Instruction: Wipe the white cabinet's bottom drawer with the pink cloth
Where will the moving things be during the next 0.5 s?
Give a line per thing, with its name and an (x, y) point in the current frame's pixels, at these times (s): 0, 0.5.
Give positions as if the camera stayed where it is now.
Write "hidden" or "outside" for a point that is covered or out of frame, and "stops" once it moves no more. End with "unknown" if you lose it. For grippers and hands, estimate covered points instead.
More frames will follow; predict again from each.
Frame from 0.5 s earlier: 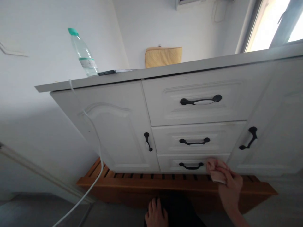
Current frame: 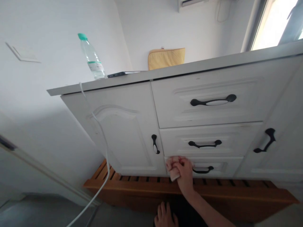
pink cloth: (197, 173) (172, 171)

